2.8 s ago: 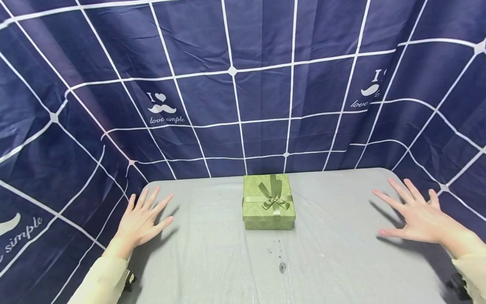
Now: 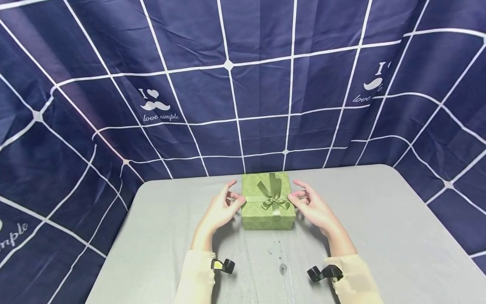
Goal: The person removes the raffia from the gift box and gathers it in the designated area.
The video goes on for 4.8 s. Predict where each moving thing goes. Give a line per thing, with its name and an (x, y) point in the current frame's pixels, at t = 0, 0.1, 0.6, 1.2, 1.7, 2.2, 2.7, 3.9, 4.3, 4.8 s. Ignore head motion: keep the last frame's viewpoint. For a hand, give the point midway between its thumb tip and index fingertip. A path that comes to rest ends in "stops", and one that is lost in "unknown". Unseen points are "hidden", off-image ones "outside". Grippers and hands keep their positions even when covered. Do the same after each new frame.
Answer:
green gift box lid with ribbon bow: (268, 196) (268, 196) (267, 196) (267, 196) (265, 193) (265, 192) (265, 188) (265, 181) (266, 177) (265, 173)
left hand: (247, 190) (250, 192) (252, 195) (251, 195) (250, 194) (249, 193) (246, 186) (246, 179) stops
right hand: (299, 189) (298, 190) (296, 193) (296, 192) (294, 190) (295, 189) (297, 185) (302, 178) stops

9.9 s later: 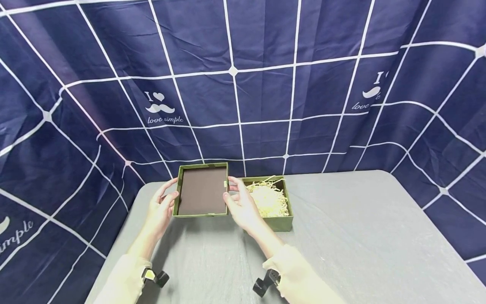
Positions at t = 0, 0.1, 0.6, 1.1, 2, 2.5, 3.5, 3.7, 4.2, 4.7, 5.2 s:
green gift box lid with ribbon bow: (202, 190) (198, 192) (192, 197) (190, 201) (193, 207) stops
left hand: (184, 186) (180, 186) (175, 191) (175, 198) (177, 204) (177, 205) (196, 183) (210, 181) (247, 192) (252, 199) (252, 199)
right hand: (232, 187) (228, 188) (222, 193) (217, 195) (219, 203) (220, 203) (246, 183) (260, 183) (278, 184) (274, 190) (270, 193)

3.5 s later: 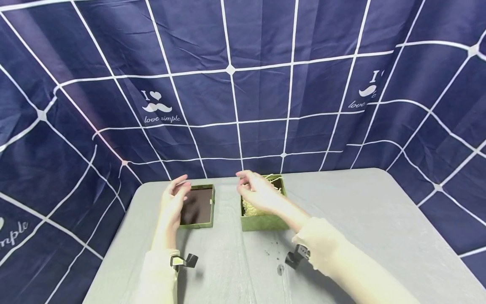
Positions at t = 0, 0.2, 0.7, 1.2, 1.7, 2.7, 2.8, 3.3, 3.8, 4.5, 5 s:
bunch of pale yellow raffia: (260, 203) (260, 203) (260, 203) (260, 203) (261, 198) (257, 197) stops
left hand: (194, 182) (208, 181) (245, 191) (250, 198) stops
right hand: (244, 182) (258, 182) (276, 183) (272, 188) (268, 192) (263, 199) (262, 199) (257, 201) (253, 204) (252, 200) (255, 195)

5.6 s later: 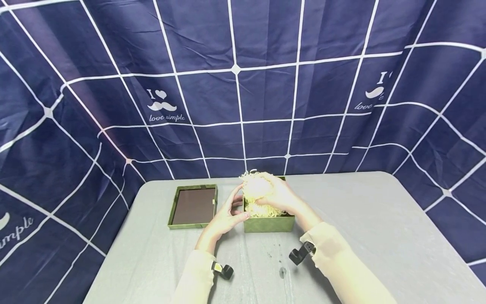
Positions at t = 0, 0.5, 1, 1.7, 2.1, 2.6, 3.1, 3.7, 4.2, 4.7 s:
bunch of pale yellow raffia: (261, 194) (266, 189) (268, 182) (276, 172) (292, 167) (311, 165) (325, 172) (328, 191) (326, 198) (327, 200)
right hand: (263, 190) (270, 180) (272, 174) (282, 163) (299, 157) (319, 155) (334, 161) (334, 180) (333, 187) (334, 193)

